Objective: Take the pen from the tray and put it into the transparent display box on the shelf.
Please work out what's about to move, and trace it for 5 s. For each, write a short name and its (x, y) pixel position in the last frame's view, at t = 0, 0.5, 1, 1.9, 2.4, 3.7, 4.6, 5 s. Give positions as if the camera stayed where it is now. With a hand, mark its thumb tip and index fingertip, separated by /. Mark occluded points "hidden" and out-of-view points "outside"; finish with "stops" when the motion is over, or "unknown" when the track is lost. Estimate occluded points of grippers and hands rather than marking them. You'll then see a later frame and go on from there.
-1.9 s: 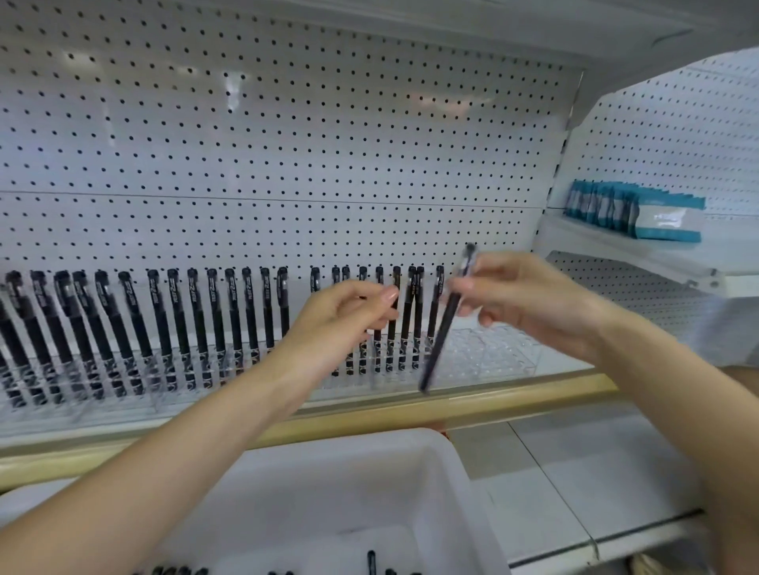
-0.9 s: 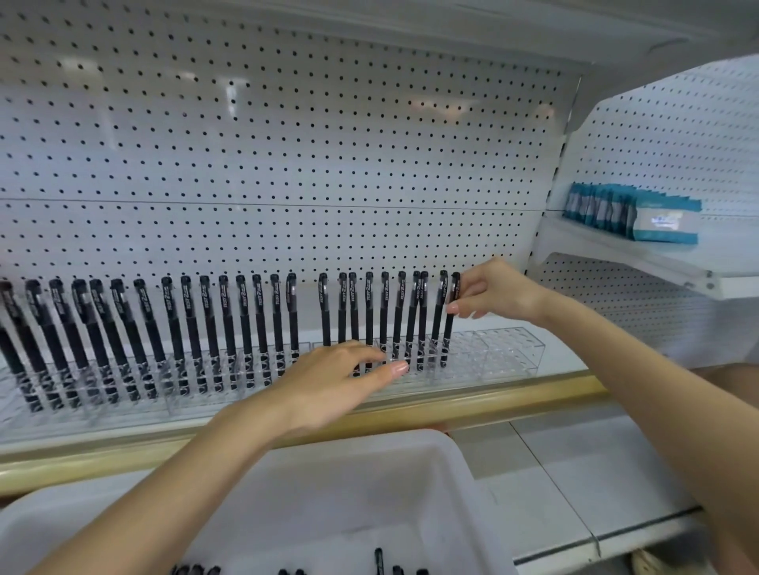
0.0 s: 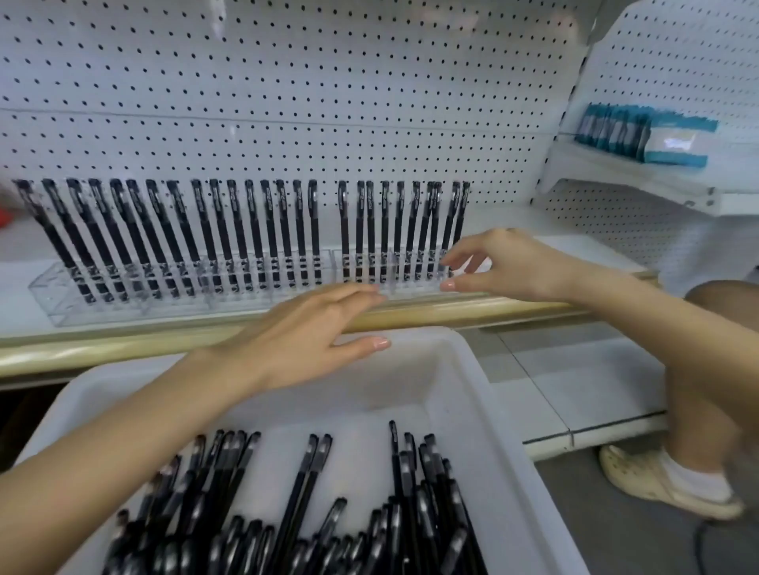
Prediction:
black gel pen: hidden outside outside outside outside (444, 328) (498, 202) (496, 194)
black gel pen: hidden hidden hidden outside outside (420, 340) (441, 281) (432, 279)
left hand: (392, 341)/(399, 286) (298, 536)/(306, 501) (277, 567)/(277, 546) (258, 574)/outside (265, 570)/(256, 569) (419, 273)/(418, 275) (443, 214)/(449, 215) (431, 215)/(436, 212)
right hand: (438, 284)/(440, 265) outside/(319, 504) outside/(317, 550) outside outside (445, 294)/(433, 290) (510, 159)/(510, 161) (503, 157)/(512, 158)

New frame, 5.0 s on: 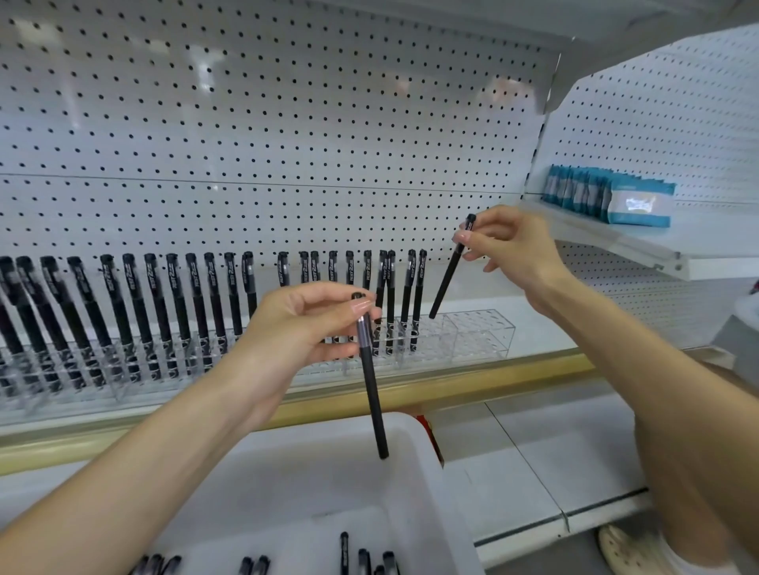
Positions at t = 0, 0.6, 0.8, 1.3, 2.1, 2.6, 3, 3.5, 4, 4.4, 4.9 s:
black gel pen: (452, 267) (431, 300) stops
black gel pen: (371, 376) (367, 383) (367, 378) (392, 371) (467, 261) (444, 300) (443, 300) (444, 307) stops
left hand: (366, 303)/(376, 295) (364, 308)/(374, 299) (359, 302)/(373, 298) (376, 293)/(392, 288) (392, 372)/(381, 314) (392, 372)/(382, 318) (392, 368)/(379, 321) (381, 403)/(381, 345) outside outside outside
right hand: (456, 229)/(467, 229) (426, 274)/(435, 263) (432, 270)/(438, 257) (381, 321)/(370, 330) (470, 240)/(479, 236) (440, 289)/(451, 283) (438, 295)/(450, 291) (451, 322)/(455, 300) outside outside outside

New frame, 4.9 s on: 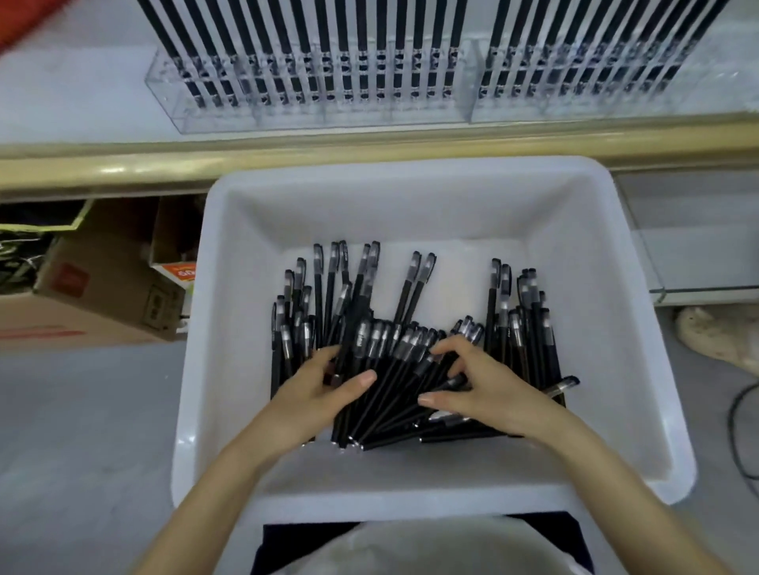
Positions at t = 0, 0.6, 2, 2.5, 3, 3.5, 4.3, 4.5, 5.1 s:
black gel pen: hidden (417, 376) (520, 205) outside outside (746, 1) hidden hidden (741, 1)
black gel pen: hidden (354, 372) (470, 135) outside outside outside outside outside outside
left hand: (374, 371)/(354, 340) (361, 340)/(369, 348) (468, 196)/(475, 202) (643, 69)/(646, 41) (646, 56)/(647, 41) (621, 48)/(633, 34) (728, 70)/(731, 45) (743, 51)/(753, 52) outside
right hand: (415, 396)/(423, 349) (409, 342)/(420, 333) (552, 150)/(535, 166) outside outside outside outside outside outside

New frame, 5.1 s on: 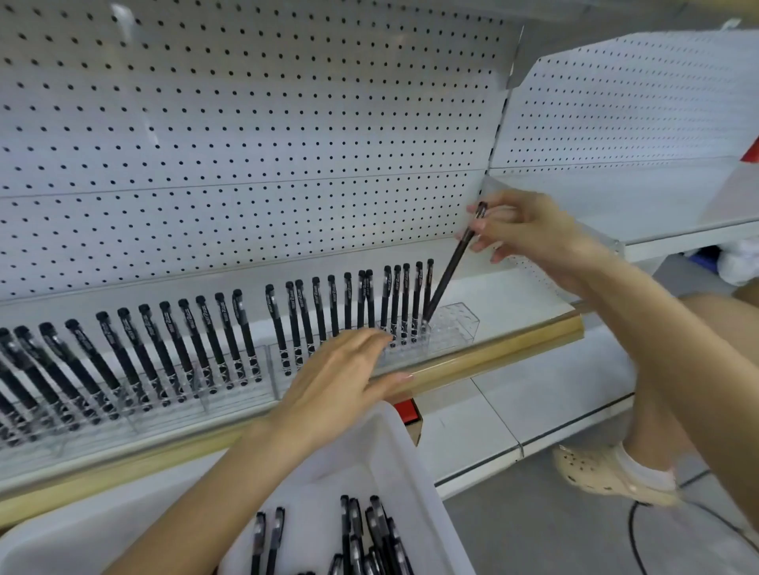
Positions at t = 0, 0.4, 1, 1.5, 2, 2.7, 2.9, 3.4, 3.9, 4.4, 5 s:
black gel pen: (454, 262) (456, 269) (437, 296) stops
left hand: (414, 371)/(399, 321) (400, 382)/(387, 333) (400, 393)/(383, 335) (398, 394)/(384, 337) (401, 440)/(391, 356) outside outside outside outside outside (261, 554)/(255, 555)
right hand: (471, 222)/(470, 214) (462, 246)/(469, 240) (443, 282)/(441, 275) (440, 286)/(439, 276) (442, 306)/(449, 254) outside/(343, 518) outside/(364, 529) outside/(358, 565) outside outside (311, 520)/(312, 523)

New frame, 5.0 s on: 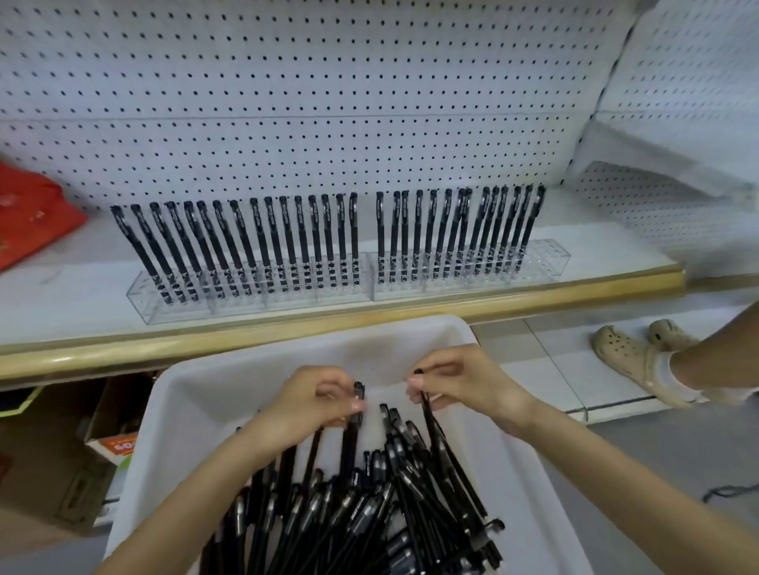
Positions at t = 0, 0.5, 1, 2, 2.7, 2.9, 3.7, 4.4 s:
black gel pen: (432, 424) (470, 352) (549, 245) (560, 200) (543, 228) stops
black gel pen: (351, 439) (436, 334) (501, 283) (509, 276) (496, 276) (495, 277) (538, 253) (590, 215)
left hand: (365, 402)/(359, 402) (421, 284)/(421, 283) (480, 226)/(472, 211) (492, 239)/(486, 240) (486, 243)/(478, 244) (487, 246)/(480, 249) (531, 217)/(529, 218) (503, 270)/(502, 253)
right hand: (408, 381)/(407, 385) (473, 285)/(474, 296) (564, 198)/(563, 206) (565, 177)/(565, 171) (538, 214)/(550, 218) (536, 216)/(549, 220) (512, 252)/(496, 262) (578, 193)/(582, 199)

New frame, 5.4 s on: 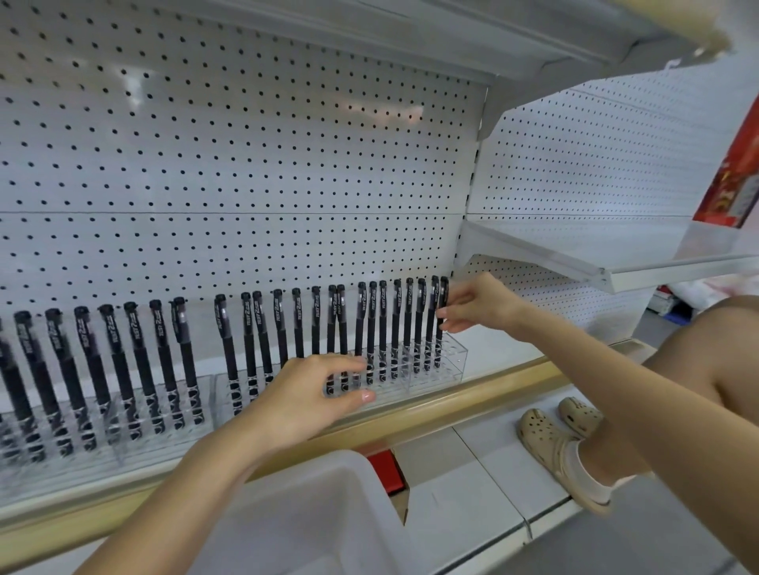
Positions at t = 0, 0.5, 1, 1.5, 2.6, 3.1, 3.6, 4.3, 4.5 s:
black gel pen: (440, 322) (419, 344) (419, 344) (419, 344) (419, 344) hidden hidden hidden hidden
black gel pen: (343, 326) (343, 326) (341, 337) (330, 340) (302, 359) hidden hidden hidden hidden
left hand: (377, 388)/(374, 354) (379, 393)/(374, 351) (344, 396)/(337, 340) (351, 409)/(341, 355) (289, 534)/(302, 434) outside outside outside outside
right hand: (439, 315)/(442, 316) (406, 272)/(403, 246) (332, 283)/(333, 271) (333, 288)/(345, 281) (309, 418)/(297, 349) outside outside outside outside

